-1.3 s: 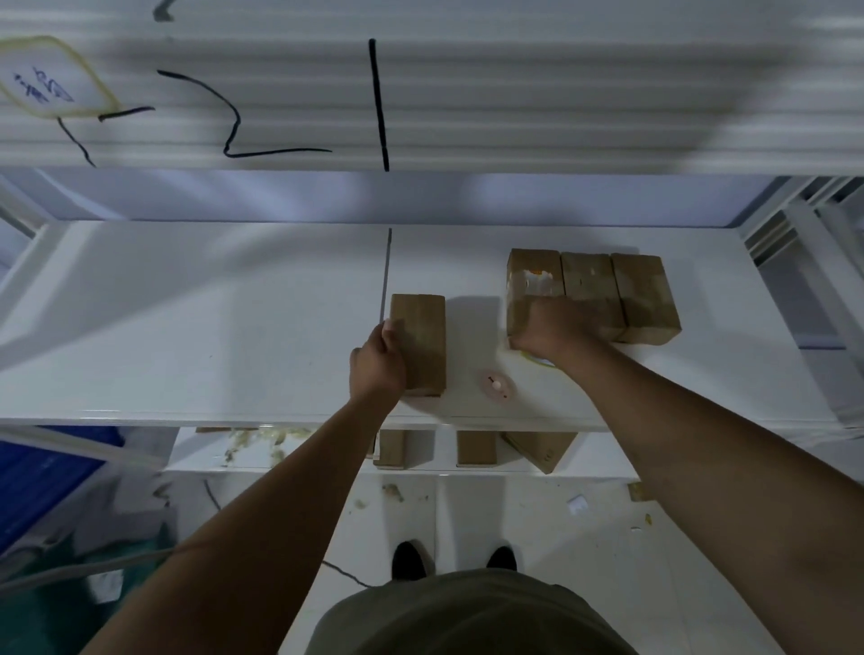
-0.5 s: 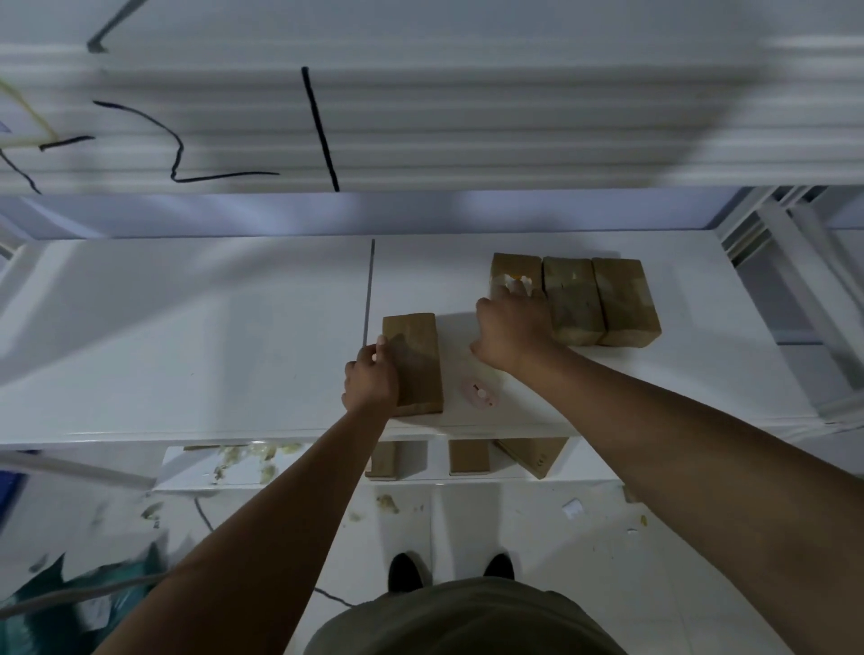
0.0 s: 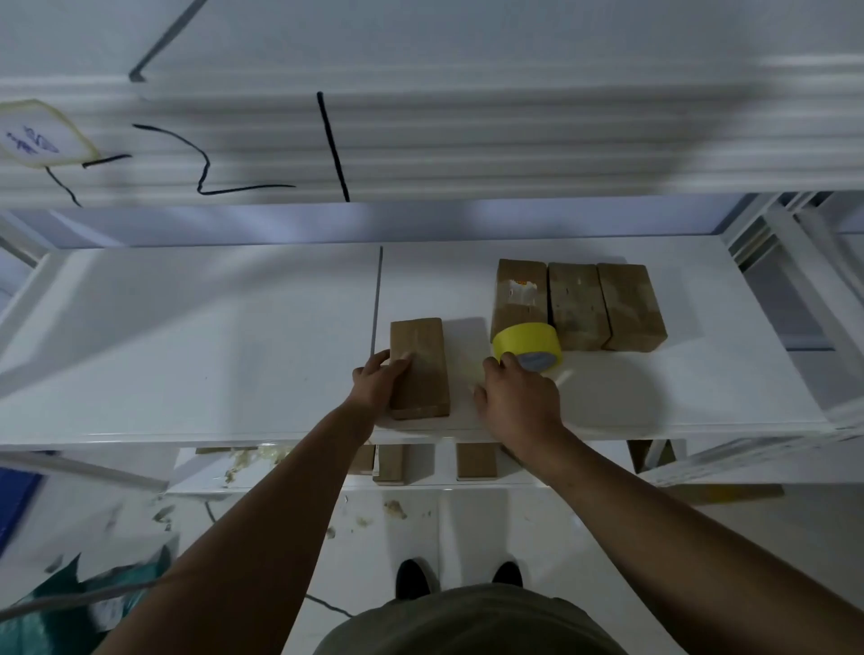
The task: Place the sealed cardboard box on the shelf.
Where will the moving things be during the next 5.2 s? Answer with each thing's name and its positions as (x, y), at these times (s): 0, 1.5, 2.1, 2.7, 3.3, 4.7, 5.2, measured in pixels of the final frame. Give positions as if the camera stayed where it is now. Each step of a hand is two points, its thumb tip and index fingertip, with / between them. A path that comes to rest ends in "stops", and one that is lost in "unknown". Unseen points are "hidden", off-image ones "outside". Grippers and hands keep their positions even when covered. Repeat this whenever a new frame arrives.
cardboard box with white shipping label: (420, 367) (421, 369) (413, 362) (418, 341) (423, 331) (375, 356) (231, 386)
small pink box cutter: hidden (464, 375) (470, 393) hidden hidden hidden (481, 393)
left hand: (411, 352)/(395, 355) (412, 353)/(391, 355) (391, 353)/(391, 348) (396, 330)/(387, 310) (417, 328)/(399, 305) (322, 378)/(352, 364) (178, 412)/(201, 385)
right hand: (482, 400)/(498, 394) (463, 375)/(470, 387) (469, 385)/(494, 366) (442, 325)/(457, 350) (436, 319)/(414, 333) (395, 387)/(409, 341) (248, 420)/(273, 362)

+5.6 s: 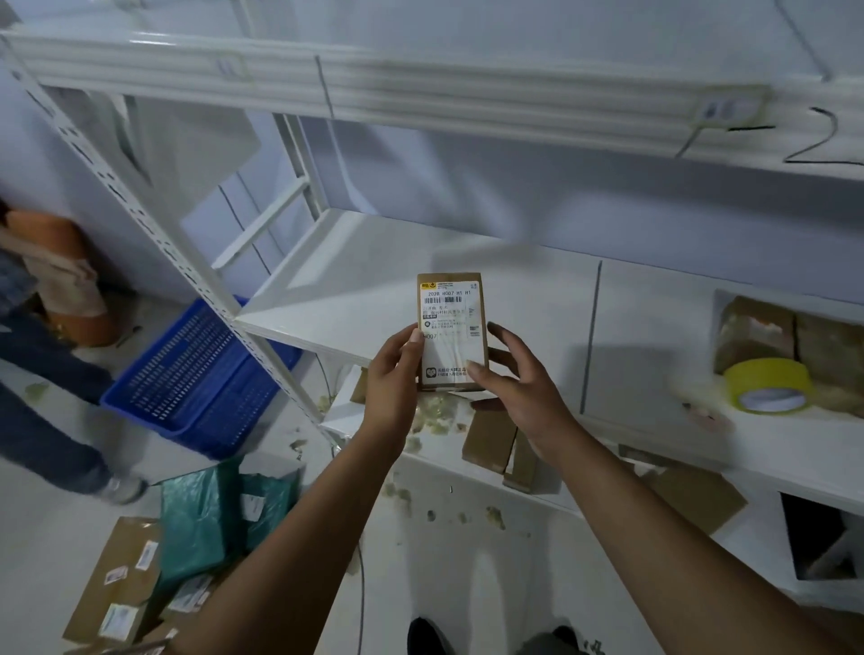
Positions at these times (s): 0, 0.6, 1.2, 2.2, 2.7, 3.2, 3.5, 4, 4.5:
cardboard box with white shipping label: (452, 331) (384, 317) (323, 284) (327, 239) (342, 239) (340, 235) stops
left hand: (414, 335)/(428, 327) (345, 316)/(357, 315) (279, 281)/(295, 281) (288, 247)/(293, 242) (306, 242)/(319, 244) (305, 235)/(317, 243) (304, 236)/(318, 246) (357, 208)/(370, 217) (540, 261)/(564, 267)
right hand: (469, 362)/(489, 322) (393, 332)/(400, 304) (327, 295)/(334, 273) (313, 252)/(324, 245) (320, 243)/(338, 246) (321, 236)/(339, 240) (325, 237)/(352, 240) (369, 233)/(370, 229) (561, 283)/(555, 272)

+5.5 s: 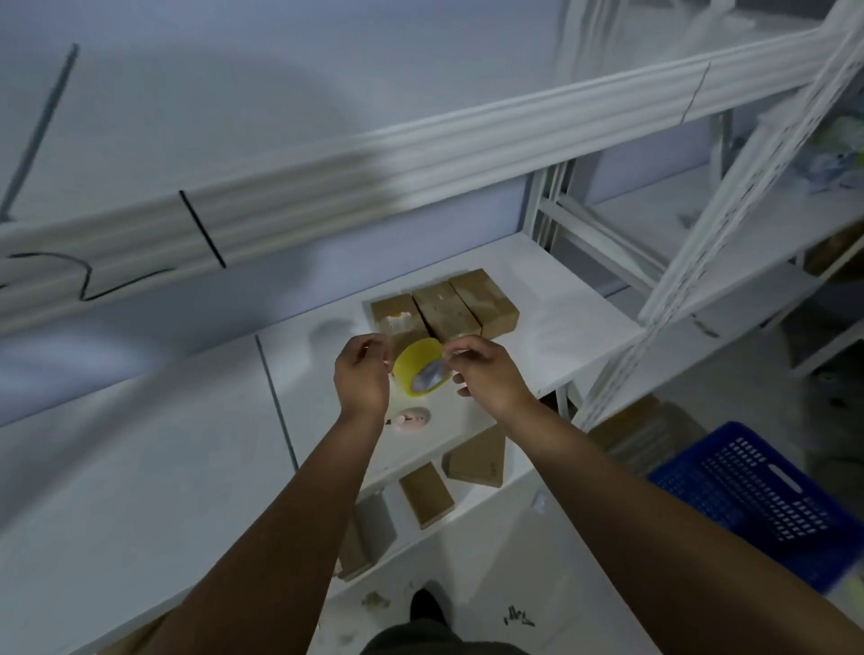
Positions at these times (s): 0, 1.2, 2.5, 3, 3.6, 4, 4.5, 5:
cardboard box with torn label: (400, 323) (384, 309) (329, 388) (332, 409) (321, 411) stops
left hand: (375, 348)/(387, 343) (378, 330)/(371, 327) (313, 385)/(313, 386) (320, 412)/(331, 422) (336, 387)/(322, 376) (390, 390)/(398, 382) (391, 391)/(399, 389) (383, 382)/(392, 383)
right hand: (448, 360)/(441, 356) (404, 307)/(410, 297) (333, 398)/(344, 371) (340, 423)/(344, 394) (364, 372)/(362, 365) (406, 362)/(417, 356) (414, 374)/(417, 356) (408, 361)/(411, 344)

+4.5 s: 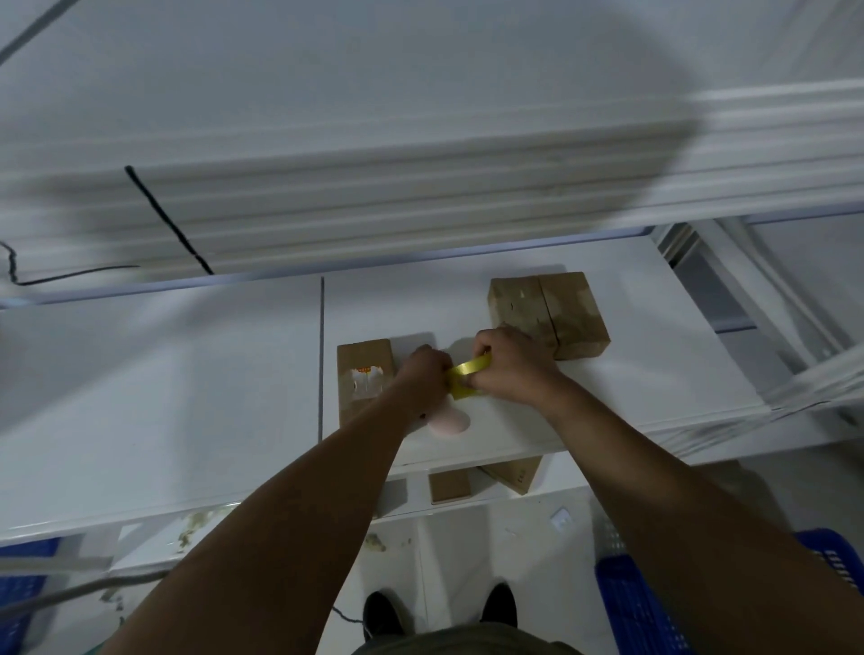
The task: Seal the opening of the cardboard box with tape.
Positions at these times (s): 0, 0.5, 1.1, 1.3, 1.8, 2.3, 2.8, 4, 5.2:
yellow tape roll: (468, 375) (464, 362) (479, 324) (457, 342) (372, 368) (389, 381) (400, 381) (411, 376) (450, 378)
left hand: (436, 384)/(444, 384) (430, 372)/(440, 376) (425, 354)/(434, 338) (397, 379)/(404, 371) (299, 403)/(308, 411) (302, 406)/(304, 403) (310, 401)/(307, 402) (361, 391)/(357, 358) (357, 388)/(358, 355)
right hand: (464, 381)/(473, 362) (460, 367)/(470, 349) (470, 327)/(479, 316) (454, 340)/(461, 333) (379, 356)/(397, 358) (372, 362)/(414, 357) (384, 376)/(409, 368) (437, 340)/(427, 358) (439, 368)/(441, 358)

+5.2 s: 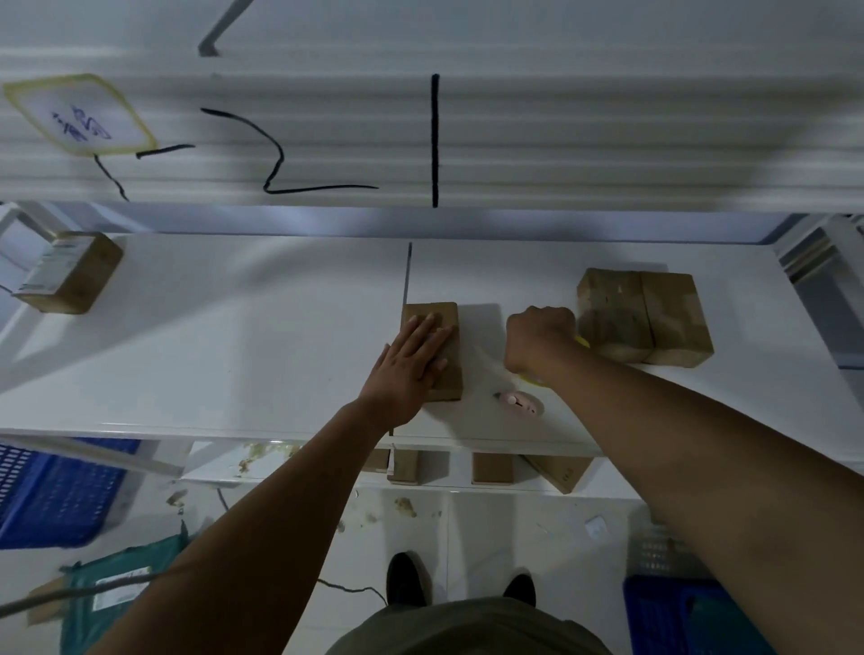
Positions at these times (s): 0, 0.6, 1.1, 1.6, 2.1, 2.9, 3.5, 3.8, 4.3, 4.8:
cardboard box with torn label: (435, 351) (435, 351) (435, 351) (435, 351) (435, 351) (404, 362) (417, 344) (420, 332) (412, 319) (421, 344)
small pink box cutter: (521, 402) (504, 400) (496, 391) (475, 360) (487, 400) hidden hidden hidden hidden hidden
left hand: (440, 357)/(443, 325) (436, 361)/(441, 327) (436, 360)/(441, 327) (436, 360)/(440, 329) (426, 360)/(431, 328) (412, 366)/(379, 338) (421, 352)/(391, 319) (425, 342)/(398, 312) (395, 305)/(398, 294) (400, 322)/(421, 323)
right hand: (523, 351)/(524, 341) (512, 384)/(524, 391) (505, 394)/(509, 379) (471, 354)/(485, 360) (490, 398)/(491, 401) (442, 362)/(459, 350) (462, 329)/(463, 361) (456, 320)/(432, 342) (428, 307)/(430, 307) (424, 333)/(432, 336)

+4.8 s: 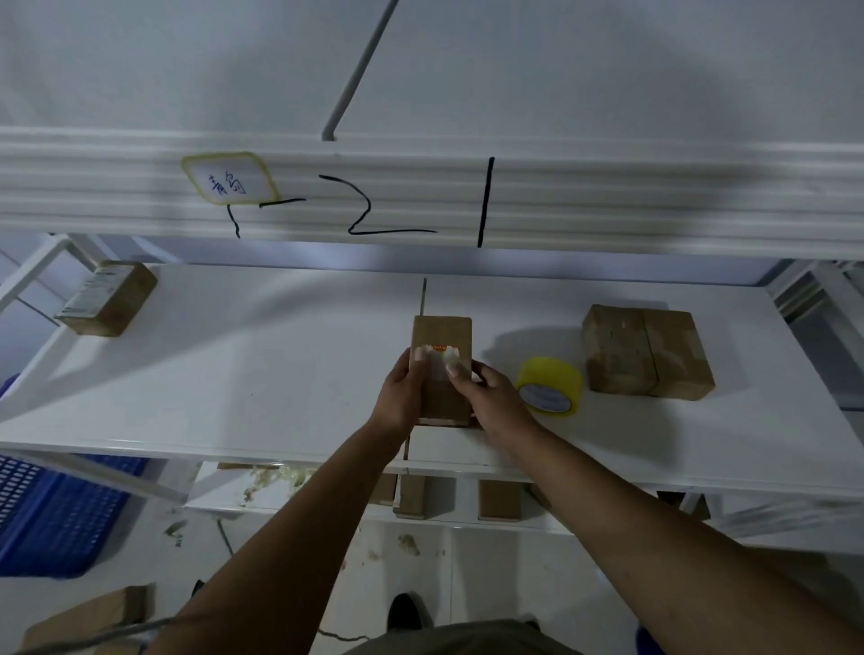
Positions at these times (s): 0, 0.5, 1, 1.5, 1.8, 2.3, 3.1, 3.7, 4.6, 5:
yellow tape roll: (548, 385) (548, 385) (548, 385) (548, 385) (571, 377) (576, 377) (633, 310) (470, 380) (466, 371) (474, 378)
left hand: (421, 349)/(439, 351) (423, 385)/(424, 385) (429, 380)/(412, 375) (487, 350)/(497, 343) (507, 381)/(511, 383) (519, 393)/(525, 372) (501, 337)/(516, 327) (378, 396)/(405, 373) (385, 379)/(381, 370) (383, 384)/(387, 376)
right hand: (443, 360)/(448, 363) (444, 379)/(452, 376) (452, 385)/(468, 377) (526, 354)/(519, 345) (541, 371)/(556, 376) (545, 387)/(566, 383) (588, 301)/(613, 319) (470, 357)/(497, 380) (472, 355)/(500, 371) (476, 364)/(507, 380)

